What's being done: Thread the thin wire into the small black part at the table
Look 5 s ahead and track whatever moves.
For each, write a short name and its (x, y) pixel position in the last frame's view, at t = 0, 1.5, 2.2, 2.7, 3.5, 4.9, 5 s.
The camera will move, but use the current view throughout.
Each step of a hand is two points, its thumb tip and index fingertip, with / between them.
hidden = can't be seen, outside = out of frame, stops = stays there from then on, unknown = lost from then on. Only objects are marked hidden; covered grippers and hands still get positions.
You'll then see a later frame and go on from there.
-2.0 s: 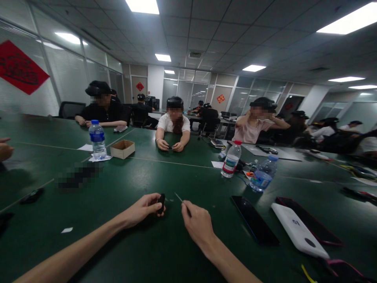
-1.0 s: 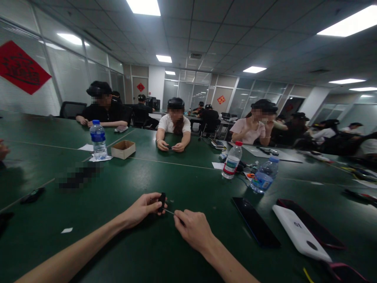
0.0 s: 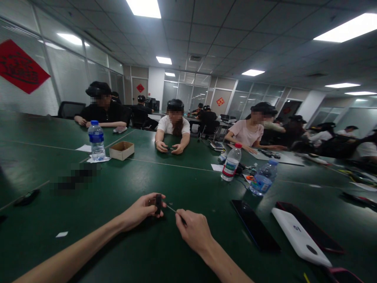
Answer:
small black plastic part: (158, 204) (160, 204) (160, 204) (159, 200) (158, 204) (157, 212) (157, 211)
thin metal wire tool with black handle: (177, 213) (174, 218) (185, 204) (177, 207) (175, 210) (175, 218) (175, 218)
left hand: (158, 209)/(166, 197) (163, 211)/(166, 205) (163, 210)/(167, 207) (160, 199)/(165, 197) (163, 206)/(166, 200) (163, 215)/(170, 204) (163, 215)/(170, 205)
right hand: (178, 214)/(177, 217) (176, 219)/(175, 221) (184, 208)/(181, 211) (179, 214)/(175, 204) (177, 214)/(175, 208) (178, 220)/(175, 220) (178, 220)/(175, 220)

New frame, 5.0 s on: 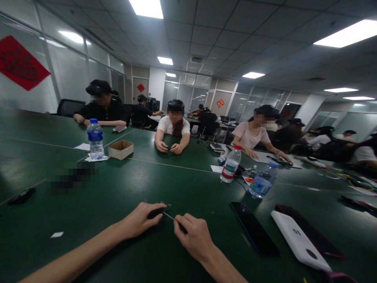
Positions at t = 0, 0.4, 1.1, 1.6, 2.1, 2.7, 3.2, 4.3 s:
small black plastic part: (156, 212) (155, 210) (153, 201) (157, 203) (157, 206) (155, 210) stops
left hand: (162, 216)/(169, 206) (163, 214)/(169, 203) (157, 198)/(159, 205) (158, 196)/(160, 209) (159, 199)/(164, 202) (157, 200)/(161, 206) (158, 201)/(160, 209) (161, 200)/(160, 209)
right hand: (177, 221)/(174, 221) (178, 218)/(174, 217) (174, 223)/(171, 216) (175, 221)/(172, 217) (170, 226)/(168, 217) (172, 225)/(170, 222) (171, 226)/(170, 224) (173, 222)/(174, 224)

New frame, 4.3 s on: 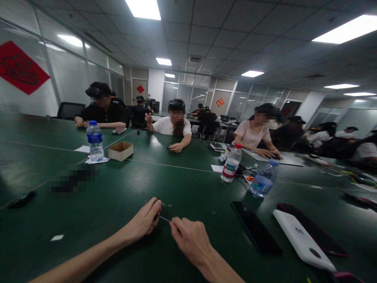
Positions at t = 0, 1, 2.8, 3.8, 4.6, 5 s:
small black plastic part: (157, 213) (154, 207) (156, 214) (149, 219) (151, 222) (151, 222)
thin metal wire tool with black handle: (170, 222) (174, 219) (170, 228) (165, 234) stops
left hand: (161, 200)/(161, 210) (155, 196)/(160, 205) (161, 208)/(161, 216) (148, 207)/(154, 217) (152, 211)/(155, 221) (152, 212)/(155, 222)
right hand: (173, 223)/(174, 225) (176, 221)/(176, 224) (173, 232)/(174, 234) (168, 238)/(169, 242) stops

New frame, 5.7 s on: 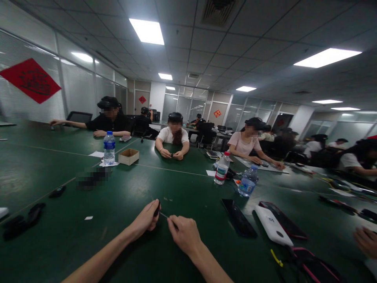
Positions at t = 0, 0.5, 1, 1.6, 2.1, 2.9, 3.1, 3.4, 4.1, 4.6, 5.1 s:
thin metal wire tool with black handle: (168, 219) (168, 219) (180, 205) (167, 220) (166, 221) (166, 220) (166, 220) (166, 221) (166, 220) (170, 218) (166, 222)
right hand: (170, 219)/(170, 224) (170, 221)/(171, 224) (179, 210)/(177, 214) (170, 221)/(170, 225) (169, 223)/(170, 226) (170, 221)/(170, 226) (169, 221)/(170, 226) (169, 221)/(170, 227) (168, 225)/(170, 227) (172, 220)/(173, 223) (167, 226)/(170, 227)

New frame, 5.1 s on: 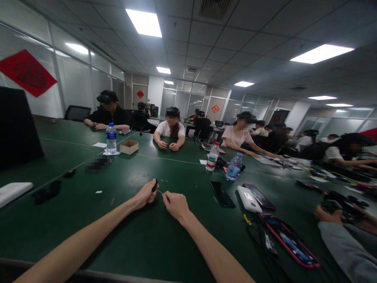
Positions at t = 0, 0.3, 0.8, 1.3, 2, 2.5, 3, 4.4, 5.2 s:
thin metal wire tool with black handle: (163, 193) (163, 192) (167, 190) (166, 190) (168, 189) (167, 190) (168, 192) (168, 193) (168, 187)
right hand: (164, 195)/(166, 198) (163, 195)/(166, 197) (168, 191)/(169, 194) (166, 192)/(168, 194) (170, 190)/(169, 192) (168, 193)/(168, 191) (170, 193)/(169, 191) (168, 192)/(171, 197) (169, 190)/(170, 193)

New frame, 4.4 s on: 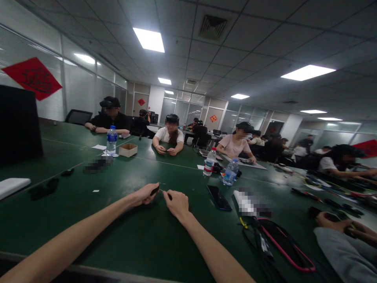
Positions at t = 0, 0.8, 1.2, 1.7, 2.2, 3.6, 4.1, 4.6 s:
small black plastic part: (154, 191) (151, 184) (152, 185) (153, 188) stops
right hand: (165, 192)/(167, 197) (166, 189)/(167, 194) (164, 193)/(163, 190) (160, 199)/(159, 192) (163, 195)/(161, 194) (162, 196)/(164, 198) stops

